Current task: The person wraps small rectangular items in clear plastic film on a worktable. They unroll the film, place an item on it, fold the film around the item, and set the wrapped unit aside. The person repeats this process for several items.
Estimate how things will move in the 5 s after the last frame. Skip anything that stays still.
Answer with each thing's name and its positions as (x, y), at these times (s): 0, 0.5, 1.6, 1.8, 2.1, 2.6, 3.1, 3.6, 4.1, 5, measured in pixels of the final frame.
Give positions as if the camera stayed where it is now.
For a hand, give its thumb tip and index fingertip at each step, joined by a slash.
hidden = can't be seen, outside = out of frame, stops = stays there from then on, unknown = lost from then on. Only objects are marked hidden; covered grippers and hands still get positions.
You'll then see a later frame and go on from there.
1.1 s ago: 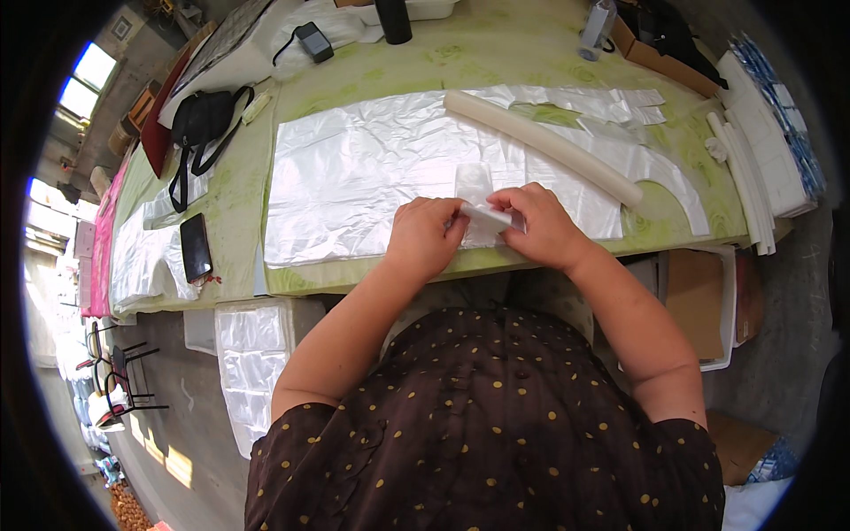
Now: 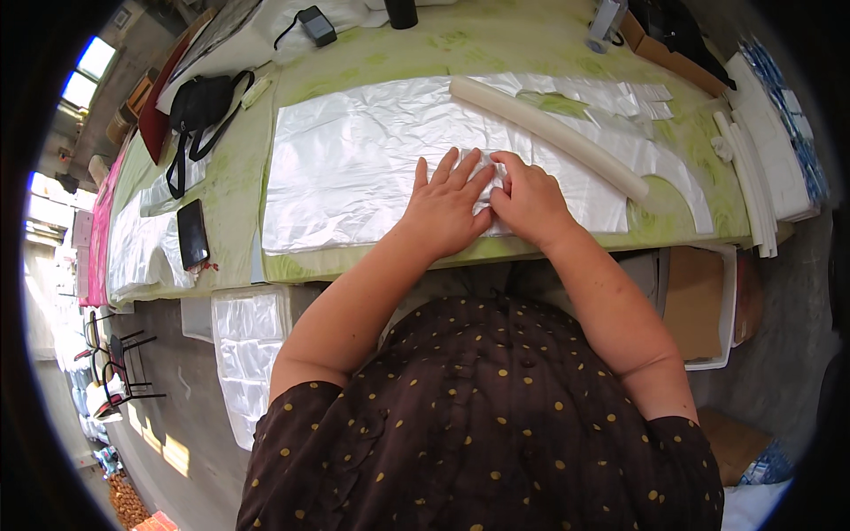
small folded plastic packet: (487, 190) (475, 214) (256, 210) (245, 208) (244, 211) stops
roll of clear plastic film: (551, 131) (551, 131) (518, 118) (540, 125) (545, 144) (543, 175) (584, 186) (584, 186) (584, 186) (533, 184)
thin clear plastic sheet: (584, 192) (584, 192) (584, 192) (584, 192) (584, 192) (584, 192) (591, 178) (595, 198) (575, 151) (452, 175)
left hand: (486, 211)/(487, 166) (463, 274)/(478, 273) (250, 217)/(250, 194) (239, 210)/(237, 191) (262, 210)/(258, 191) (363, 186)/(364, 154) (582, 211)/(580, 192) (580, 186)/(569, 181) (513, 108)/(509, 102) (482, 188)/(482, 153)
right hand: (499, 193)/(499, 162) (499, 224)/(491, 188) (578, 183)/(580, 157) (610, 180)/(611, 147) (581, 219)/(583, 176) (526, 253)/(536, 203) (579, 267)/(577, 246) (603, 206)/(609, 180) (598, 184)/(610, 157) (519, 242)/(518, 221)

